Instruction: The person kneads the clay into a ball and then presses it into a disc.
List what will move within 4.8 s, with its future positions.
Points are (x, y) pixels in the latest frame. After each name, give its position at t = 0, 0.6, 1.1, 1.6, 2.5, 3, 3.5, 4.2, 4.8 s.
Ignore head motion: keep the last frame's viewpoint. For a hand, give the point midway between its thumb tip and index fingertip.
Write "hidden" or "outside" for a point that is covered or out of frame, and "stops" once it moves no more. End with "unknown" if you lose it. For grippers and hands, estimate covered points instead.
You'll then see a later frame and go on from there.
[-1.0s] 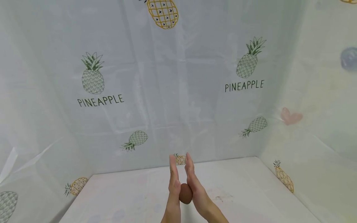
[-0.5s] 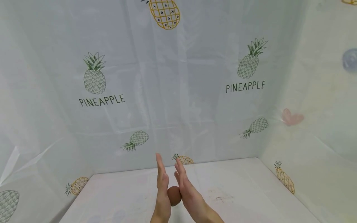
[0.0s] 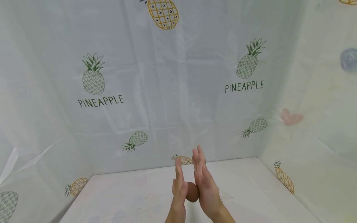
brown lump of clay: (192, 192) (188, 194) (172, 195) (190, 191) (169, 195) (182, 190) (182, 194) (191, 192) (186, 195)
left hand: (182, 173) (177, 172) (157, 165) (179, 172) (155, 165) (168, 170) (169, 168) (178, 173) (174, 170)
right hand: (203, 156) (192, 161) (180, 167) (199, 158) (177, 169) (189, 159) (189, 165) (201, 157) (191, 165)

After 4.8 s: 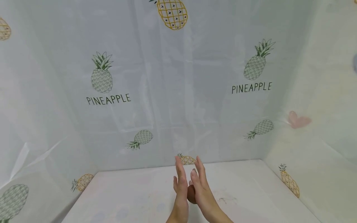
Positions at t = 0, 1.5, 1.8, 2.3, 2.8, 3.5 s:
left hand: (180, 170) (186, 187) (187, 187) (185, 185) stops
right hand: (197, 166) (218, 198) (216, 199) (214, 197) stops

